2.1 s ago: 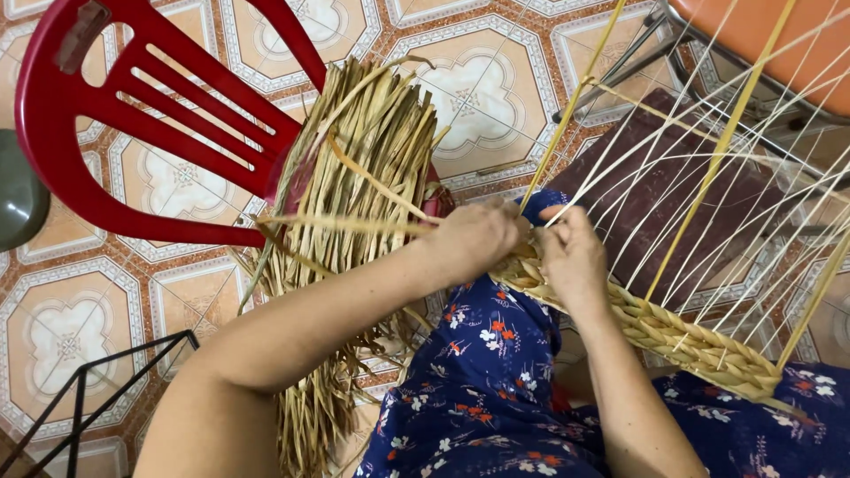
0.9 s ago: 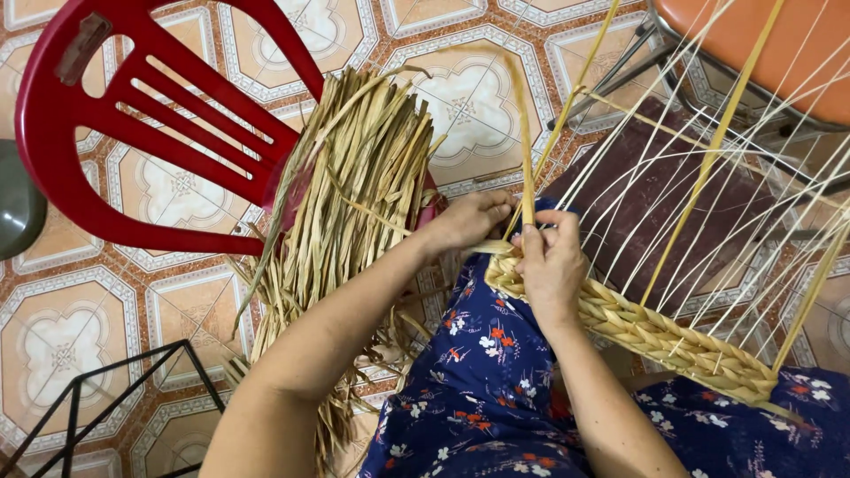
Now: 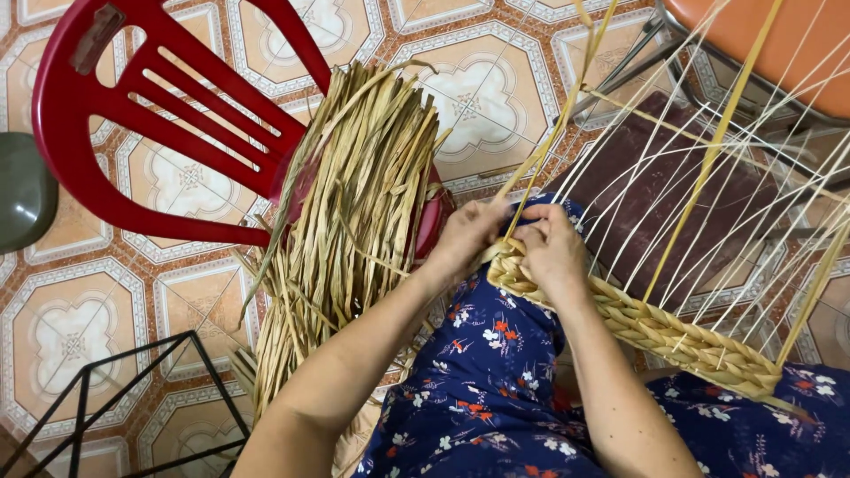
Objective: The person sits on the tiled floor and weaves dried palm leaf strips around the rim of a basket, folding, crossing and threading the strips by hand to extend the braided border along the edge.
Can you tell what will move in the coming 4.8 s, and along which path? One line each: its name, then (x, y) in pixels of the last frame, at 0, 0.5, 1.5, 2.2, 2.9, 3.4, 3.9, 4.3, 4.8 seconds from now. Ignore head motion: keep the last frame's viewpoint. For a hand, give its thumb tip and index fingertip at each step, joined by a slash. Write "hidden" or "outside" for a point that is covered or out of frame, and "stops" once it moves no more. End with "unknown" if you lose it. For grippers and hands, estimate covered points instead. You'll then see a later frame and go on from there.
left hand: (491, 196)/(498, 214) (461, 197)/(463, 203) (502, 249)/(499, 252) (498, 250)/(488, 241) (500, 222)/(507, 225) (514, 237)/(522, 236) (510, 244)/(498, 237) (502, 233)/(505, 224) (525, 229)/(526, 228)
right hand: (526, 230)/(528, 217) (531, 224)/(528, 215) (529, 205)/(528, 195) (483, 221)/(487, 219) (517, 214)/(516, 181) (541, 220)/(565, 200) (565, 263)/(557, 250) (518, 349)/(504, 329) (554, 235)/(546, 251)

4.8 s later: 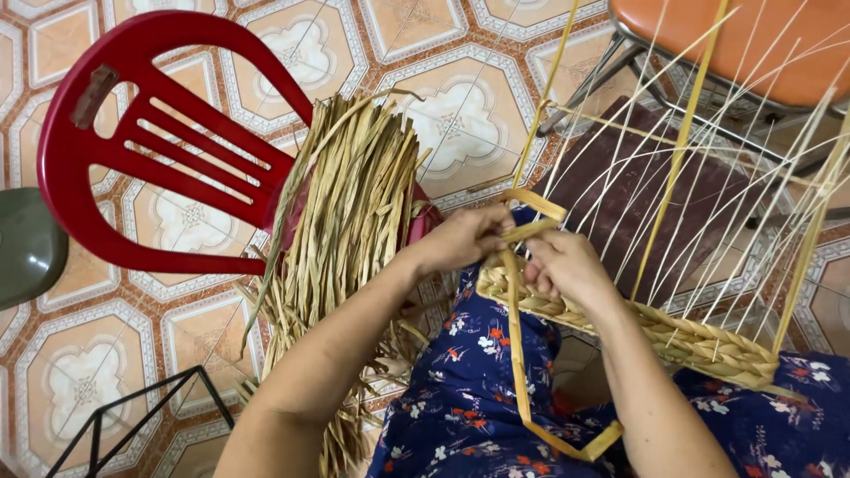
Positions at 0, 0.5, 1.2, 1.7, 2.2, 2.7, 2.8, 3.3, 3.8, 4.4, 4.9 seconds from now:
wire basket frame with braided weave: (637, 313) (617, 308) (627, 305) (649, 315) (636, 308) (635, 313) (633, 310) (633, 306) (642, 309) (644, 325) (621, 326)
left hand: (504, 244)/(505, 243) (492, 248)/(494, 237) (507, 230)/(514, 239) (521, 233)/(528, 241) (520, 224)/(521, 236) (526, 229)/(526, 226) (524, 227)/(524, 224) (524, 230)/(521, 231) (520, 243)/(526, 248) (527, 247)/(530, 244) (537, 251)/(549, 251)
right hand: (534, 248)/(528, 264) (503, 245)/(501, 234) (744, 317)/(770, 322) (830, 338)/outside (810, 327)/(826, 299) (807, 335)/(821, 313) (807, 339)/(819, 309) (741, 315)/(742, 299) (558, 279)/(548, 280) (555, 239)/(554, 230) (585, 273)/(591, 262)

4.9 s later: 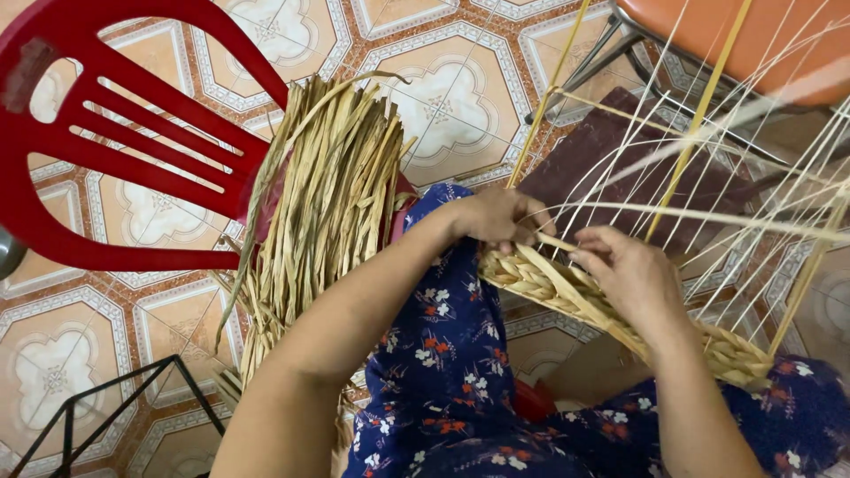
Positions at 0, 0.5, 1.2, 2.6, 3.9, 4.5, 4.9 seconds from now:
wire basket frame with braided weave: (611, 313) (630, 288) (638, 307) (620, 299) (606, 299) (627, 296) (624, 297)
left hand: (530, 238)/(542, 237) (536, 226)/(528, 214) (535, 247)/(531, 235) (540, 195)/(528, 186) (556, 237)/(557, 238) (563, 235)/(567, 240) (556, 212)/(549, 214)
right hand: (577, 261)/(584, 249) (558, 279)/(573, 274) (562, 242)/(557, 237) (692, 253)/(685, 238) (599, 238)/(593, 230) (632, 281)/(631, 283) (638, 295)/(650, 286)

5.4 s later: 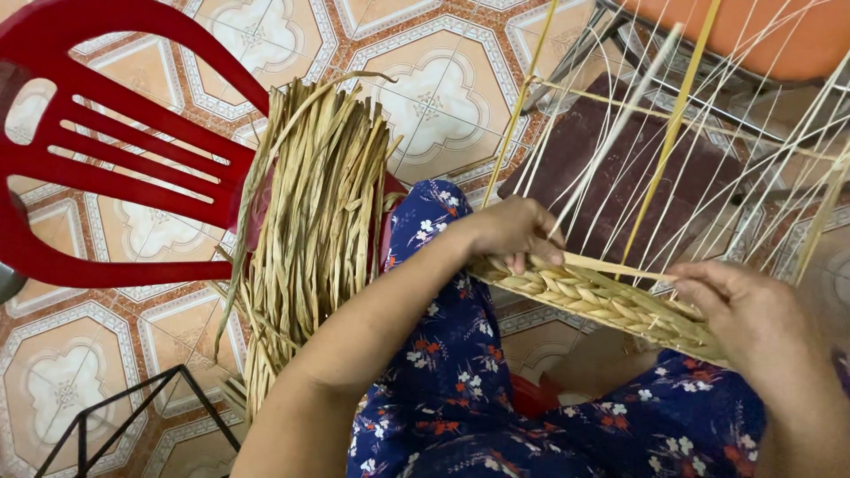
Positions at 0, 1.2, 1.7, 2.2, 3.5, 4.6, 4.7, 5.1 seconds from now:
left hand: (564, 257)/(565, 253) (568, 234)/(573, 242) (562, 233)/(557, 221) (569, 246)/(565, 251) (572, 234)/(579, 226) (592, 259)/(589, 258) (583, 257)/(577, 264) (582, 219)/(588, 229)
right hand: (675, 292)/(669, 284) (624, 288)/(639, 293) (602, 301)/(604, 294) (595, 247)/(593, 242) (589, 334)/(595, 316) (663, 241)/(641, 235) (656, 249)/(645, 235) (651, 312)/(662, 317)

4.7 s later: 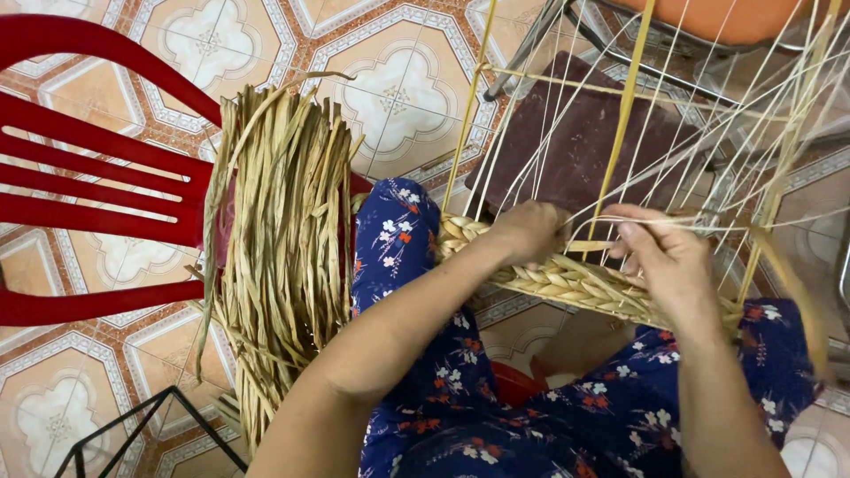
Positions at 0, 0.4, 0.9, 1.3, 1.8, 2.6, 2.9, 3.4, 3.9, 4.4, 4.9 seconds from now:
wire basket frame with braided weave: (584, 272) (586, 275) (585, 274) (590, 275) (587, 280) (598, 279) (596, 278) (591, 281) (596, 291) stops
left hand: (558, 244)/(553, 251) (553, 207)/(560, 216) (567, 247)/(570, 239) (577, 247)/(570, 253) (581, 251)/(581, 251) (595, 274)/(619, 262) (586, 259)/(600, 251) (598, 263)/(592, 258) (609, 254)/(609, 259) (610, 247)/(614, 252) (629, 274)/(626, 273)
right hand: (625, 231)/(615, 218) (629, 294)/(640, 298) (623, 279)/(620, 271) (588, 222)/(580, 206) (604, 230)/(614, 208) (694, 305)/(695, 286) (620, 307)/(612, 293) (606, 257)/(613, 271) (670, 278)/(661, 278) (655, 298)/(675, 309) (659, 281)/(647, 269)

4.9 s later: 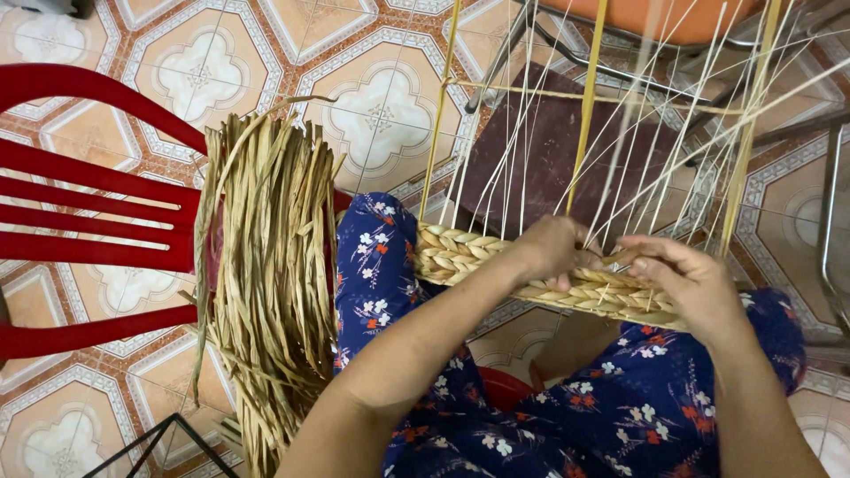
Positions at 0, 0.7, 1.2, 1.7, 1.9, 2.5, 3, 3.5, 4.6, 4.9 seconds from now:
wire basket frame with braided weave: (579, 279) (581, 281) (564, 268) (576, 259) (563, 260) (565, 258) (566, 259) (566, 262) (558, 264) (558, 264)
dried palm leaf strip: hidden hidden hidden hidden hidden hidden (226, 190) (212, 194) (527, 346) (549, 350)
left hand: (603, 264)/(602, 263) (598, 261)/(607, 259) (552, 206)/(563, 193) (362, 180)/(363, 169) (276, 201)/(269, 196) (253, 216)/(249, 219) (254, 207)/(255, 209) (232, 180)/(221, 179) (489, 290)/(508, 306) (502, 294)/(520, 313)
right hand: (636, 268)/(624, 257) (635, 268)/(643, 259) (672, 294)/(692, 293) (688, 316)/(680, 311) (655, 290)/(649, 285) (654, 289)/(650, 289) (654, 291)/(651, 292) (653, 292)/(648, 289) (623, 239)/(598, 231) (618, 259)/(599, 214)

